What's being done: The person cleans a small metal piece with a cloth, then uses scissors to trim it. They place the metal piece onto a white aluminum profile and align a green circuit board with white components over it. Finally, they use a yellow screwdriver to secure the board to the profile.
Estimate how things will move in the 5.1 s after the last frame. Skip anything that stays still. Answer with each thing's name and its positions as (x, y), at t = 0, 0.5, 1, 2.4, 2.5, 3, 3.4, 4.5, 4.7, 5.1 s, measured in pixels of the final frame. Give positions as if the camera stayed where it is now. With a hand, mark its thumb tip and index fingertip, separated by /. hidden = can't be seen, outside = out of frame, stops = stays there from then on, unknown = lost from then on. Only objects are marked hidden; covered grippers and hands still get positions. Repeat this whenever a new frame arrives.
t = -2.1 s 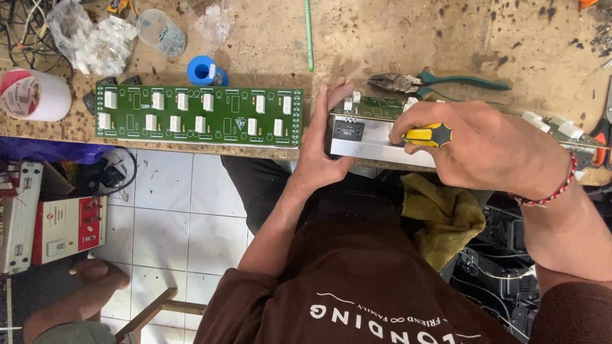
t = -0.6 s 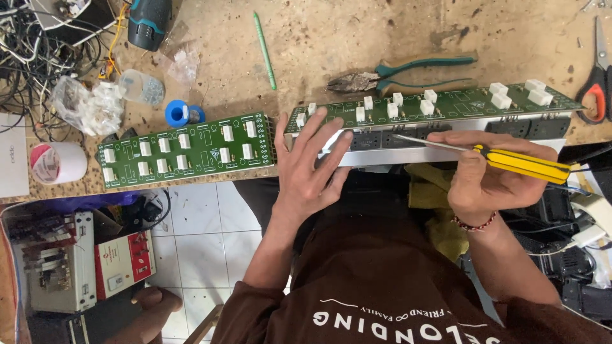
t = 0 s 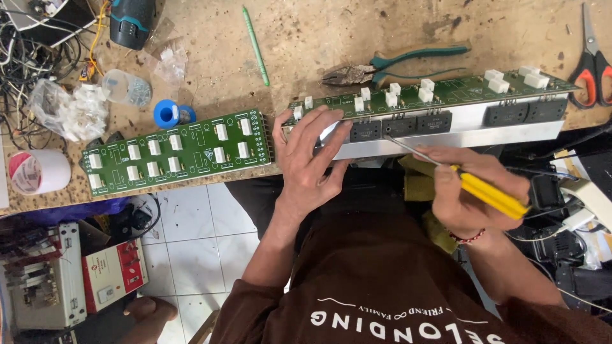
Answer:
yellow-handled screwdriver: (469, 182) (430, 196) (478, 164) (447, 183) (462, 173) (456, 182) (460, 175) (476, 82) (470, 92) (459, 98)
right hand: (444, 164)/(466, 166) (405, 177)/(428, 180) (447, 150)/(449, 147) (416, 168)/(436, 163) (428, 159)/(445, 155) (429, 162)/(450, 158) (429, 159)/(453, 156) (452, 94)/(452, 71) (454, 104)/(450, 86) (419, 108)/(441, 108)

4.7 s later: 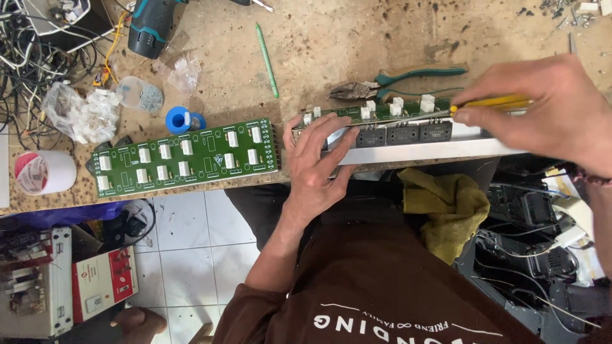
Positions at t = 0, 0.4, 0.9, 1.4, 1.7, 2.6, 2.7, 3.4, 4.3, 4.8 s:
yellow-handled screwdriver: (471, 106) (460, 112) (410, 124) (408, 124) (411, 126) (409, 132) (408, 133) (410, 131) (450, 148) (432, 148)
left hand: (356, 154)/(358, 132) (355, 156)/(357, 136) (353, 164)/(351, 153) (346, 162)/(355, 149) (345, 162)/(356, 149) (344, 165)/(354, 151) (342, 165)/(350, 150) (348, 165)/(347, 144) (346, 161)/(361, 152) (347, 157)/(359, 151)
right hand: (456, 117)/(452, 101) (423, 121)/(443, 121) (426, 120)/(451, 122) (428, 118)/(453, 123) (428, 121)/(461, 126) (434, 119)/(458, 134) (429, 128)/(453, 131) (428, 122)/(452, 128) (453, 140)/(448, 148) (446, 155)/(443, 141)

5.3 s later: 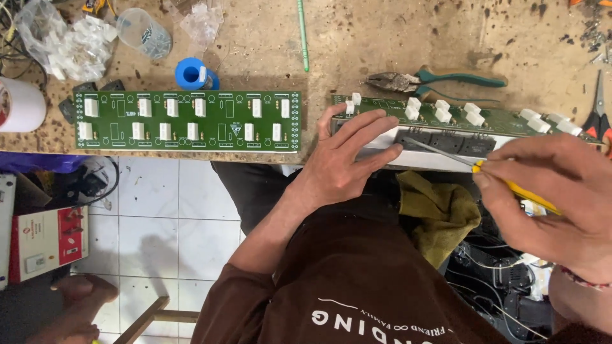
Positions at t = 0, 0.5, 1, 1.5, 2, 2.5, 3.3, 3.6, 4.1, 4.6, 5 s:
yellow-handled screwdriver: (490, 173) (444, 167) (479, 167) (550, 180) (582, 174) (601, 183) (442, 190) (480, 202) (508, 200) (468, 30) (409, 60)
left hand: (379, 144)/(401, 146) (375, 145)/(399, 145) (375, 146)/(398, 148) (371, 144)/(398, 147) (390, 144)/(406, 146) (392, 140)/(410, 143) (416, 142)/(430, 129) (420, 143)/(430, 136) (429, 143)/(431, 140) (388, 143)/(410, 130) (408, 144)/(412, 133)
right hand: (483, 179)/(486, 162) (436, 147)/(446, 158) (457, 158)/(461, 144) (537, 172)/(535, 166) (610, 189)/(606, 172) outside (418, 168)/(423, 139) (436, 175)/(445, 150) (464, 171)/(474, 155) (455, 43)/(456, 33) outside

